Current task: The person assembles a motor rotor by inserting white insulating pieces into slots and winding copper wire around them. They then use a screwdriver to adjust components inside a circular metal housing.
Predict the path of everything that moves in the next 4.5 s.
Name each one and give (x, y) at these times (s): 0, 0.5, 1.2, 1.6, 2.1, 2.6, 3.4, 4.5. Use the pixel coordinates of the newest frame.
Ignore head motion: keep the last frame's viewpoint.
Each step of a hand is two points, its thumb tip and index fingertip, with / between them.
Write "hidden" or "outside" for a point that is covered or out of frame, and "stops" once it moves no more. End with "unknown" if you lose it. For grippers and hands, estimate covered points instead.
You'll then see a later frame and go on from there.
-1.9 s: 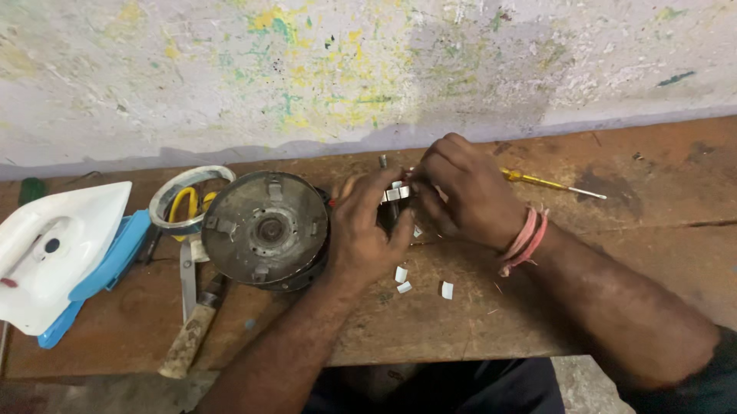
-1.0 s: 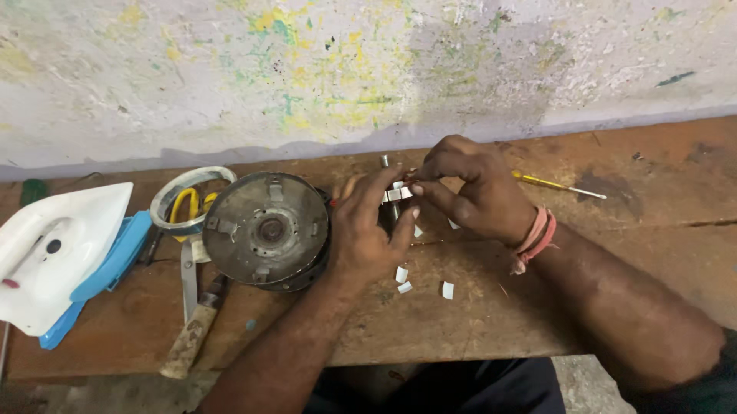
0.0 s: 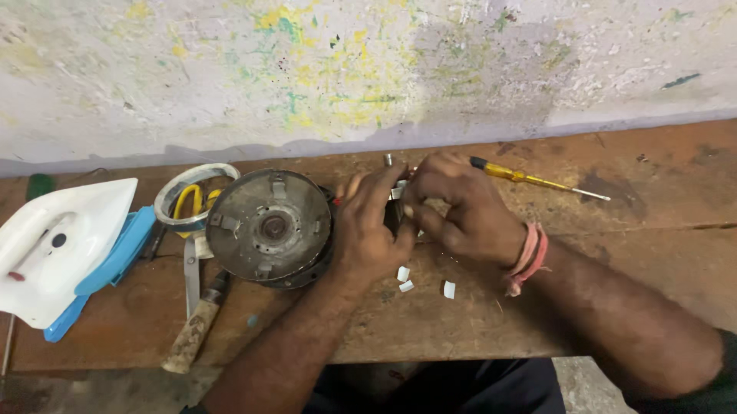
copper-wound motor stator with shaft: (397, 192) (403, 189) (405, 187) (415, 189) (424, 185) stops
left hand: (408, 214)/(400, 165) (411, 206)/(398, 167) (409, 202)/(402, 167) (408, 184)/(410, 174) (400, 175)/(405, 178) (408, 184)/(395, 181) (411, 181)/(420, 177) (410, 180)/(417, 164)
right hand: (414, 215)/(413, 205) (446, 261)/(420, 235) (432, 222)/(426, 159) (440, 204)/(439, 184) (444, 197)/(433, 166) (443, 197)/(434, 167) (436, 201)/(433, 174) (444, 198)/(434, 179)

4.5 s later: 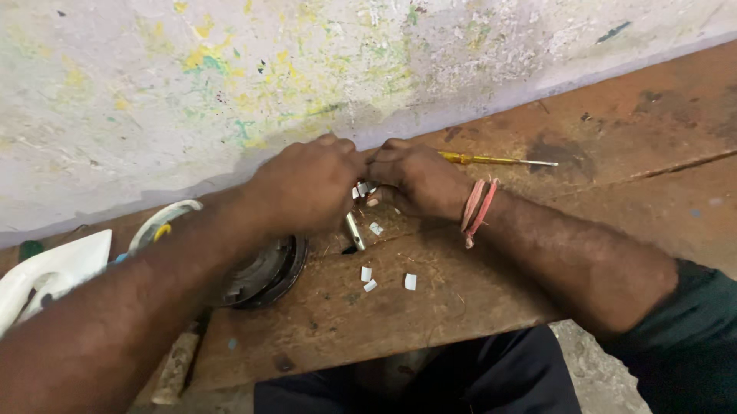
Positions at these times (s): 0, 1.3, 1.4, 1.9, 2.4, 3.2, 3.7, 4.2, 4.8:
copper-wound motor stator with shaft: (358, 192) (359, 193) (347, 196) (337, 201) (341, 198) (352, 195) stops
left hand: (338, 188)/(346, 172) (343, 227)/(342, 216) (331, 229)/(335, 215) (352, 260)/(353, 250) (339, 239)/(332, 218) (336, 186)/(349, 180) (341, 184)/(339, 182) (345, 198)/(348, 178) (339, 191)/(338, 179)
right hand: (381, 198)/(365, 182) (376, 200)/(359, 176) (373, 202)/(356, 176) (371, 203)/(354, 174) (371, 203)/(354, 175) (372, 204)/(360, 177) (376, 199)/(355, 175) stops

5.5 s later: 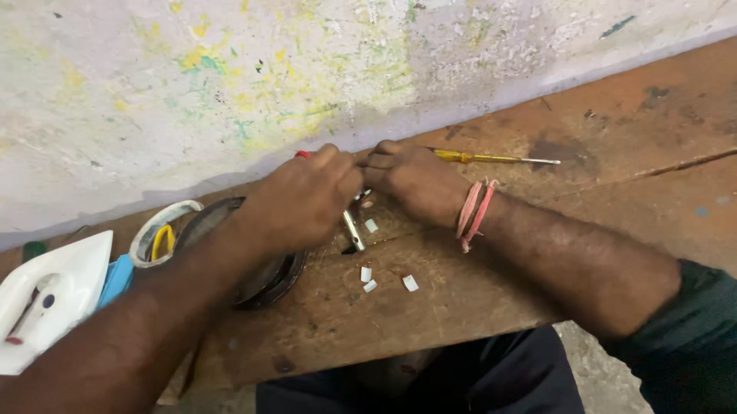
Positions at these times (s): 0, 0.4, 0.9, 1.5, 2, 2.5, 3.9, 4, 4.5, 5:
copper-wound motor stator with shaft: (356, 201) (355, 193) (359, 194) (339, 198) (334, 198) (339, 196) stops
bundle of copper wire: hidden hidden hidden hidden (419, 356) (445, 354) stops
white insulating piece: (410, 283) (410, 283) (410, 283) (410, 283) (480, 277) (534, 281) stops
left hand: (345, 198)/(344, 189) (332, 214)/(342, 189) (347, 211)/(346, 203) (307, 219)/(306, 216) (392, 365)/(405, 345) (359, 255)/(342, 230) (344, 215)/(333, 190) (345, 216)/(335, 192) (345, 216)/(334, 194) (332, 213)/(335, 188)
right hand: (384, 193)/(368, 183) (379, 200)/(351, 174) (375, 200)/(348, 175) (367, 205)/(349, 175) (366, 207)/(349, 173) (382, 199)/(353, 162) (369, 199)/(352, 169) (367, 201)/(352, 171) (380, 198)/(352, 172) (377, 199)/(353, 173)

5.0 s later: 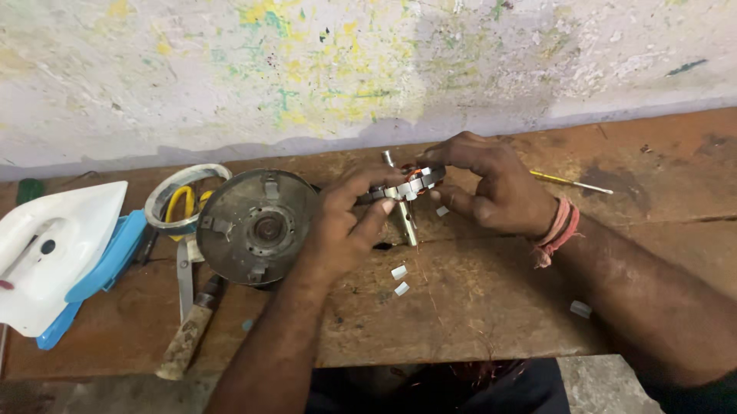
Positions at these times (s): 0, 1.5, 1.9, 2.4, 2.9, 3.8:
left hand: (386, 202)/(396, 176) (379, 183)/(390, 173) (404, 191)/(404, 161) (409, 201)/(409, 170) (411, 204)/(405, 170) (404, 198)/(407, 170)
right hand: (439, 195)/(420, 162) (432, 208)/(415, 161) (428, 206)/(423, 186) (432, 210)/(431, 197) (430, 210)/(430, 189) (436, 209)/(443, 199)

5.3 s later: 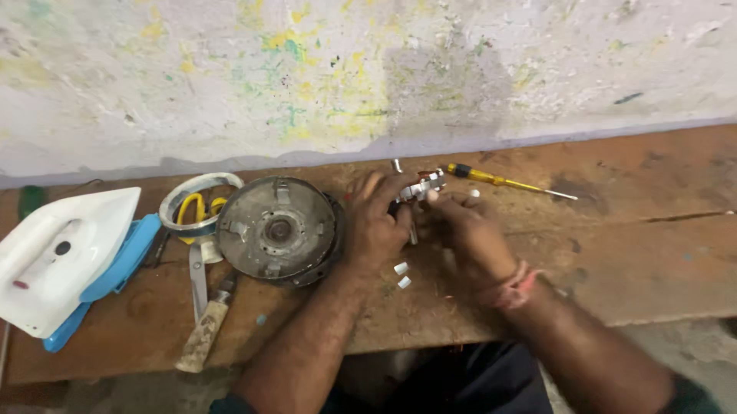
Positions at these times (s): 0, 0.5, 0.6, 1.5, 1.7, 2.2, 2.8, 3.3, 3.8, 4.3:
left hand: (405, 205)/(412, 178) (409, 205)/(417, 177) (410, 205)/(416, 179) (420, 208)/(409, 176) (417, 209)/(411, 176) (418, 206)/(412, 182) (414, 206)/(408, 182) (410, 205)/(404, 189) (400, 189)/(405, 180) (408, 193)/(408, 181)
right hand: (436, 196)/(427, 208) (431, 195)/(430, 207) (433, 198)/(433, 209) (431, 147)/(428, 148) (431, 166)/(427, 175) (428, 168)/(426, 179) (428, 169)/(426, 174) (426, 172)/(423, 176) (431, 221)/(412, 181) (430, 212)/(417, 186)

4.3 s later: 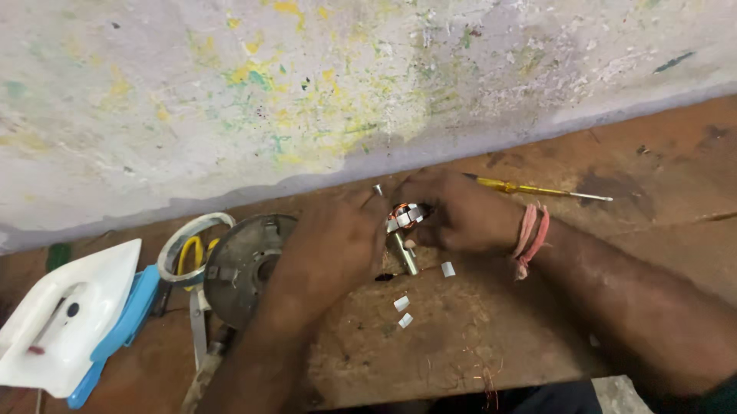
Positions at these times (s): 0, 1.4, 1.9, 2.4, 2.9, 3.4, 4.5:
copper-wound motor stator with shaft: (400, 220) (400, 221) (402, 222) (407, 225) (410, 239) (400, 222) (386, 227)
left hand: (380, 225)/(380, 211) (389, 219)/(383, 208) (390, 226)/(393, 209) (385, 231)/(390, 212) (397, 230)/(395, 214) (390, 248)/(392, 226) (363, 256)/(366, 246)
right hand: (411, 241)/(393, 213) (412, 227)/(407, 211) (424, 228)/(391, 187) (414, 230)/(395, 198) (417, 225)/(405, 201) (411, 229)/(403, 206) (417, 227)/(398, 203)

